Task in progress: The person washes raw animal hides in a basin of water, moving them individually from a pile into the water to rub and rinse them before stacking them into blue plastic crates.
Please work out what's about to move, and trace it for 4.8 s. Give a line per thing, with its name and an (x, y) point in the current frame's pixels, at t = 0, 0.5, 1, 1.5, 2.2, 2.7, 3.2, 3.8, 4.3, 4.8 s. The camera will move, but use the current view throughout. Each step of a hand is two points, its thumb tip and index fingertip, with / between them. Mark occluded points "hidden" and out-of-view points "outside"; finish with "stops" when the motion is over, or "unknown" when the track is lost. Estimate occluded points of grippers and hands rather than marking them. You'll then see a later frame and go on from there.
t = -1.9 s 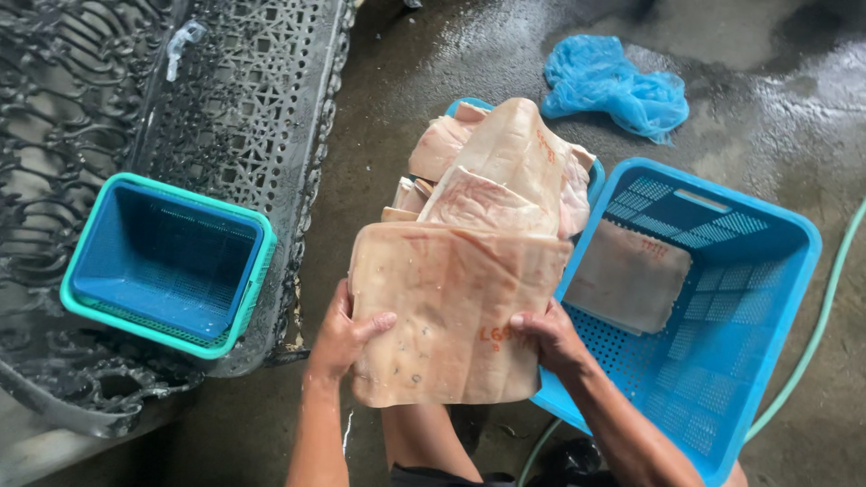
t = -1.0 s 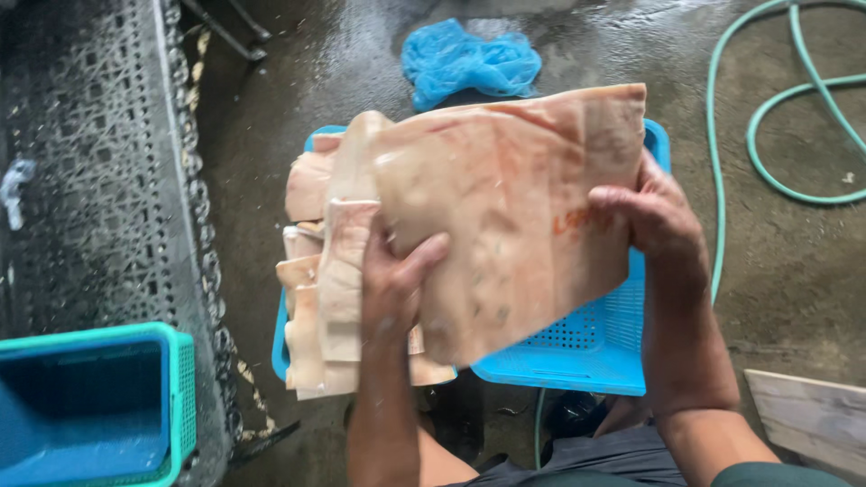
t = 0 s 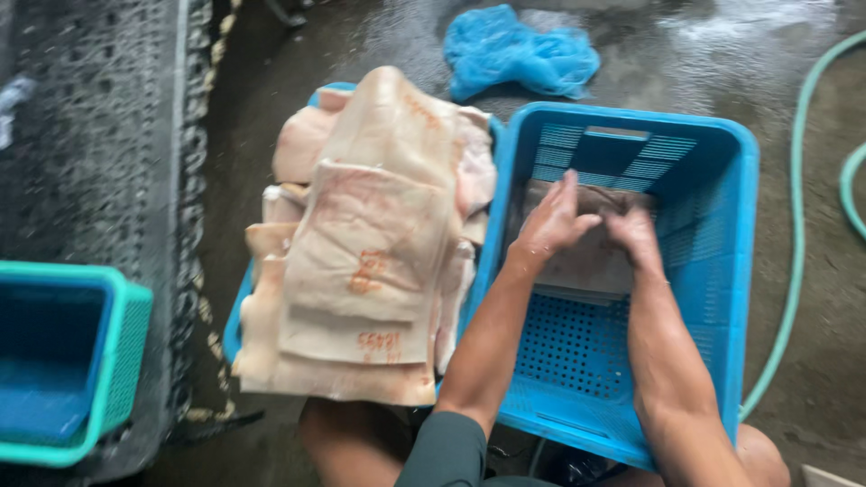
wrinkled stamped hide bundle: (368, 257) (333, 259) (306, 266) (286, 278) (296, 281) (342, 281) (565, 273) (579, 295) (539, 321) (519, 378)
left hand: (596, 220)/(567, 171) (333, 242)/(278, 225) (306, 296)/(265, 274) (302, 315)/(239, 278) (297, 298)/(263, 263) (305, 287)/(300, 231) (493, 251)/(471, 214) (537, 276)/(526, 239) (513, 319)/(507, 296) (386, 286)/(336, 249)
right hand: (607, 201)/(621, 192) (433, 221)/(429, 209) (412, 224)/(426, 202) (385, 248)/(390, 208) (371, 248)/(363, 220) (468, 205)/(441, 156) (619, 261)/(608, 220) (608, 314)/(608, 268) (549, 343)/(557, 351) (500, 289)/(485, 265)

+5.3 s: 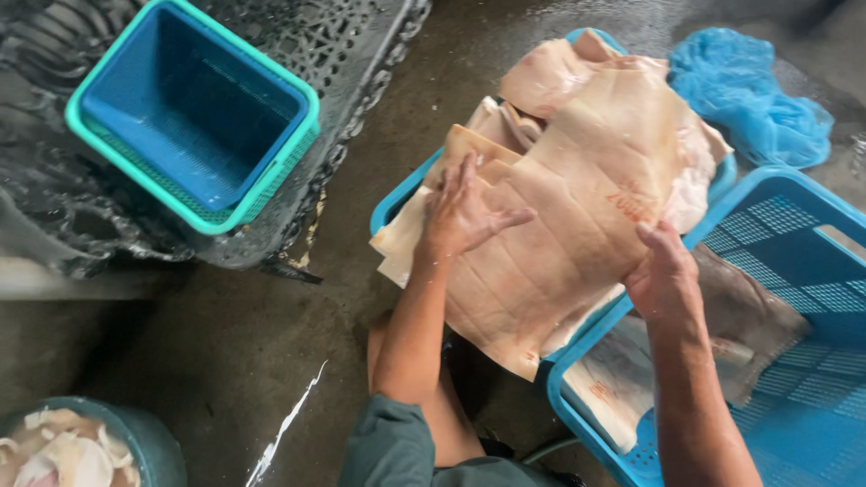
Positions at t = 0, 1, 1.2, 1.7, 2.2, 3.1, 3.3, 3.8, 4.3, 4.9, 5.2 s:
long stamped hide bundle: (568, 216) (596, 241) (697, 296) (778, 441) (662, 370) (683, 373) stops
stack of rounded stamped hides: hidden hidden (503, 271) (503, 271) (503, 271) (503, 271) (503, 271) (513, 281) (518, 284) (631, 320) outside
left hand: (531, 221)/(467, 148) (554, 221)/(550, 142) (650, 264)/(653, 175) (775, 407)/(767, 347) (623, 369)/(634, 321) (614, 313)/(604, 267) (518, 248)/(470, 190) (501, 257)/(460, 201) (497, 265)/(499, 221) (618, 297)/(625, 238) outside
right hand: (642, 235)/(632, 200) (656, 232)/(633, 185) (789, 297)/(744, 226) (859, 455)/(805, 406) (654, 400)/(713, 404) (671, 353)/(642, 316) (592, 317)/(609, 285) (575, 281)/(606, 264) (559, 307)/(583, 265) (710, 352)/(673, 292) outside

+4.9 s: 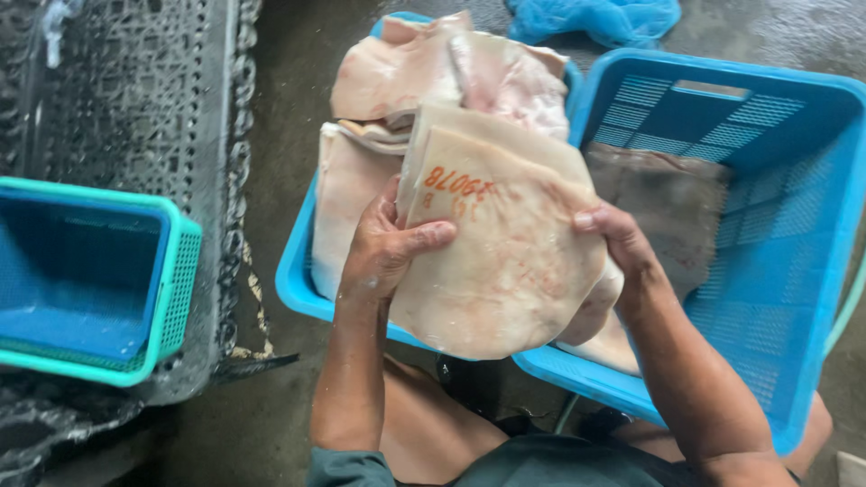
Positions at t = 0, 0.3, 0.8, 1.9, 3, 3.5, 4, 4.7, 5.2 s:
stack of rounded stamped hides: (498, 237) (724, 175) (671, 150) (682, 189) stops
pink ragged hide bundle: (514, 84) (514, 84) (514, 84) (514, 84) (516, 138) (515, 131) (538, 157) (671, 203) (732, 278)
left hand: (452, 231)/(439, 176) (682, 154)/(670, 96) (626, 136)/(606, 116) (635, 164)/(621, 158) (501, 143)/(424, 110) (490, 148)/(410, 123) (518, 179)/(476, 161) (629, 234)/(621, 211) (699, 293)/(700, 284)
right hand: (579, 220)/(536, 185) (849, 168)/(765, 113) (734, 127)/(764, 95) (634, 126)/(633, 114) (521, 97)/(568, 107) (543, 106)/(517, 114) (559, 141)/(545, 132) (712, 205)/(677, 188) (764, 293)/(756, 274)

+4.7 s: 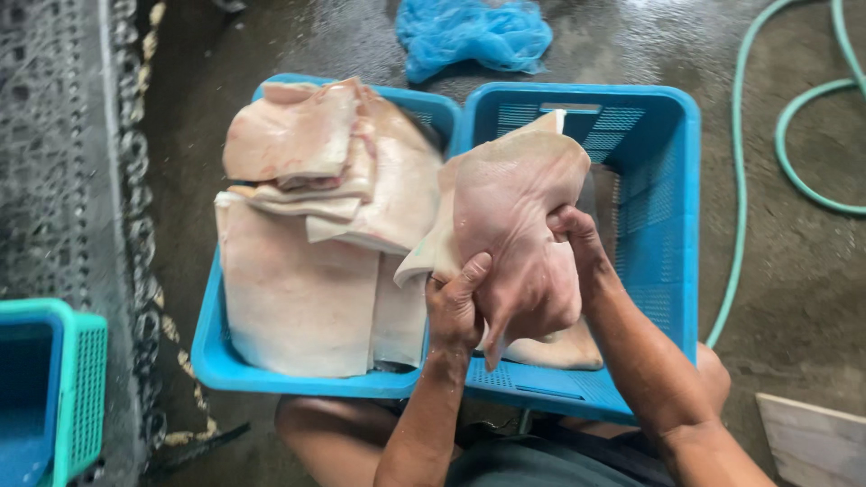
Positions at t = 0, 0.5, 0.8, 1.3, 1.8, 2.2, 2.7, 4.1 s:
pink ragged hide bundle: (514, 230) (616, 275) (574, 308) (591, 246) stops
folded hide bundle: (291, 135) (291, 135) (291, 135) (291, 135) (322, 147) (321, 149) (331, 144) (540, 305)
left hand: (486, 263)/(479, 243) (583, 296)/(585, 287) (562, 329)/(507, 316) (349, 191)/(338, 181) (299, 153)/(295, 148) (299, 176)/(272, 158) (306, 175)/(282, 165) (560, 347)/(498, 294)
right hand: (551, 225)/(523, 213) (647, 283)/(638, 266) (606, 318)/(623, 292) (508, 225)/(483, 224) (347, 112)/(340, 119) (332, 134)/(330, 126) (351, 163)/(327, 141) (588, 316)/(604, 280)

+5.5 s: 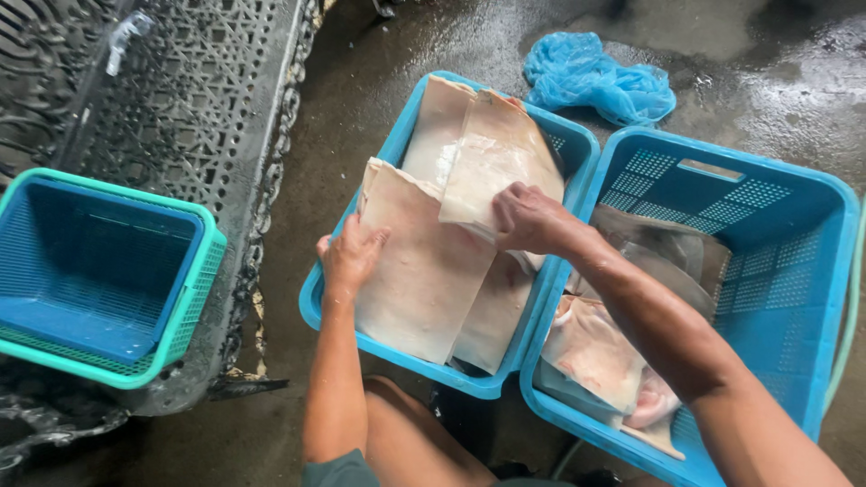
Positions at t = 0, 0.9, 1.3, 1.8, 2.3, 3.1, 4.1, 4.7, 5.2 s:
stack of broad flat hides: (419, 268) (439, 268) (632, 280) (635, 205) (651, 196) hidden hidden hidden hidden
stack of pale flat hides: (498, 165) (594, 205) (767, 232) (706, 231) (715, 227) outside hidden hidden hidden
left hand: (388, 231)/(362, 218) (426, 271)/(429, 236) (610, 264)/(610, 236) (649, 222)/(645, 195) (676, 244)/(678, 206) outside unknown
right hand: (501, 243)/(507, 220) (629, 179)/(601, 157) (780, 203)/(760, 171) (701, 273)/(701, 249) (692, 280)/(689, 239) outside unknown

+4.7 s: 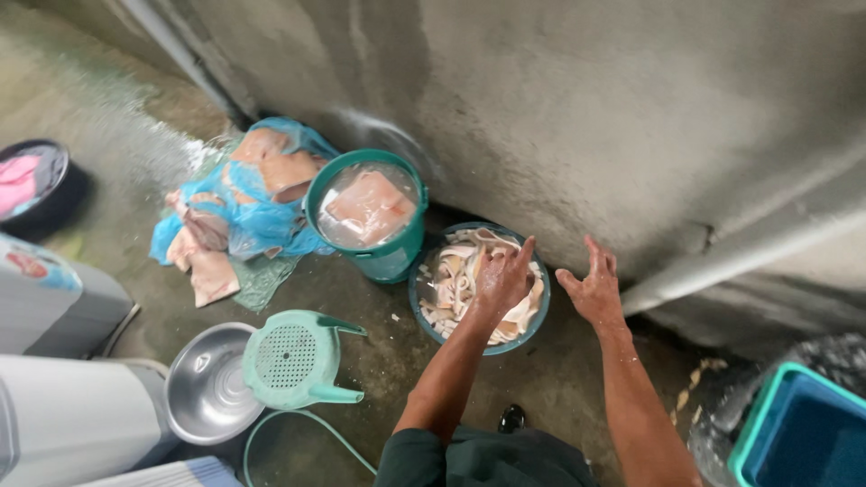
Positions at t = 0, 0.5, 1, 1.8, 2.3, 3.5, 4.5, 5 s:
wet square stamped hide: (368, 207) (368, 207) (368, 207) (382, 202) (409, 206) (395, 202) (422, 193) (425, 153)
wet stack of hides: hidden hidden hidden hidden hidden (361, 175) (385, 192) (391, 194)
left hand: (532, 277)/(529, 234) (453, 218)/(453, 181) (399, 181)/(394, 142) (371, 181)/(365, 158) (371, 208)/(358, 187) (357, 208)/(366, 196) (361, 205)/(359, 189) (371, 201)/(367, 193)
right hand: (559, 272)/(589, 236) (469, 211)/(491, 178) (416, 179)/(435, 146) (378, 201)/(402, 178) (367, 224)/(384, 195) (364, 223)/(384, 200) (422, 192)/(430, 188) (414, 168)/(419, 166)

